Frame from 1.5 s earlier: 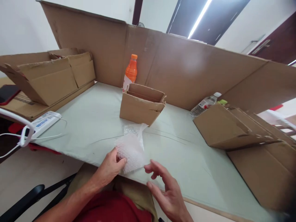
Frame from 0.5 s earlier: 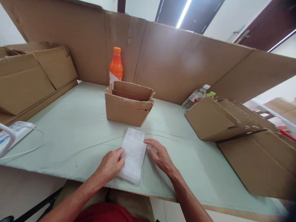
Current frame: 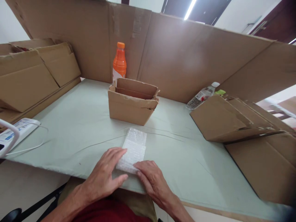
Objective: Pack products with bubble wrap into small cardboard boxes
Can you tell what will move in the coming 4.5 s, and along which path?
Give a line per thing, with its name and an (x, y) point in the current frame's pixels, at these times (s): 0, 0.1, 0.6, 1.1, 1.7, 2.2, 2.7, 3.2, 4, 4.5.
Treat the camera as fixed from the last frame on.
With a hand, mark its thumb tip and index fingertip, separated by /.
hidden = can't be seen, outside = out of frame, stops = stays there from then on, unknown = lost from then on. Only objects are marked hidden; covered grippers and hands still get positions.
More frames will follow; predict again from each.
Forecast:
bubble wrap sheet: (133, 151) (133, 159) (134, 152) (130, 166) (136, 158) (146, 152) (195, 127) (128, 142) stops
small cardboard box with red and beige snack packets: (133, 103) (133, 103) (133, 103) (133, 103) (133, 103) (136, 103) (134, 140) (131, 135) (132, 138) (155, 141)
left hand: (121, 170)/(126, 151) (119, 170)/(127, 156) (119, 157)/(115, 143) (128, 168)/(122, 147) (134, 163)/(134, 144) (127, 102)/(132, 103) (103, 148)/(115, 142) (100, 146)/(110, 141) (96, 148)/(88, 132) (129, 141)/(127, 134)
right hand: (138, 171)/(131, 167) (139, 171)/(133, 169) (140, 165)/(135, 161) (140, 172)/(142, 151) (144, 162)/(140, 160) (151, 154)/(147, 155) (196, 133)/(191, 121) (133, 143)/(133, 140) (175, 162)/(174, 149) (170, 170)/(178, 152)

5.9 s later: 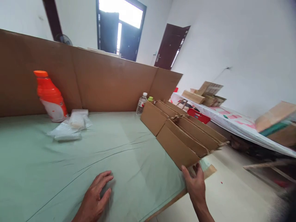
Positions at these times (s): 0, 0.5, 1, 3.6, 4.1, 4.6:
small cardboard box with red and beige snack packets: (184, 147) (162, 133) stops
left hand: (110, 187)/(115, 178) (119, 199)/(121, 198) unknown
right hand: (183, 166)/(195, 161) (119, 161)/(118, 151) outside/(30, 217) unknown

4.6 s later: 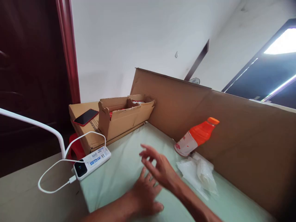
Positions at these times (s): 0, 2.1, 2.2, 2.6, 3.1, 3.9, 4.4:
small cardboard box with two red snack packets: (118, 119) outside outside (180, 198) (178, 199) outside outside
bubble wrap sheet: hidden hidden hidden hidden (252, 209) outside outside
right hand: (144, 160)/(139, 144) outside outside outside (273, 219)/(253, 210) outside outside

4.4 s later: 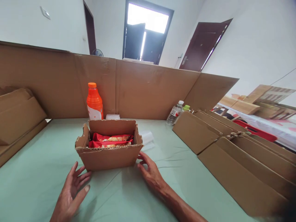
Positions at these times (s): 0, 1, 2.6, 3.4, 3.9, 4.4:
bubble wrap sheet: (147, 141) (172, 167) (170, 180) (123, 213) outside outside
right hand: (140, 163)/(137, 152) (185, 161)/(179, 163) (170, 166)/(166, 166) (157, 186)/(154, 176) outside outside

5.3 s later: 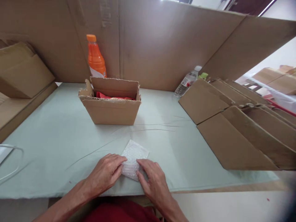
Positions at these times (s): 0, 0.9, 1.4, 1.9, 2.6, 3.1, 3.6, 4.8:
small cardboard box with two red snack packets: (112, 103) (112, 103) (115, 103) (118, 132) (120, 132) (112, 134) (141, 121) (194, 103)
bubble wrap sheet: (133, 159) (131, 167) (148, 148) (176, 118) (116, 140) (120, 144) (120, 144) hidden
left hand: (120, 165)/(128, 163) (127, 168)/(128, 162) (102, 108)/(110, 108) (87, 155)/(100, 150) (82, 157)/(93, 156) unknown

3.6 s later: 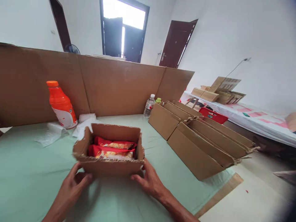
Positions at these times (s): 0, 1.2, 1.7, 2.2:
small cardboard box with two red snack packets: (111, 154) (157, 122) stops
right hand: (133, 177)/(134, 155) (159, 150)/(157, 148) unknown

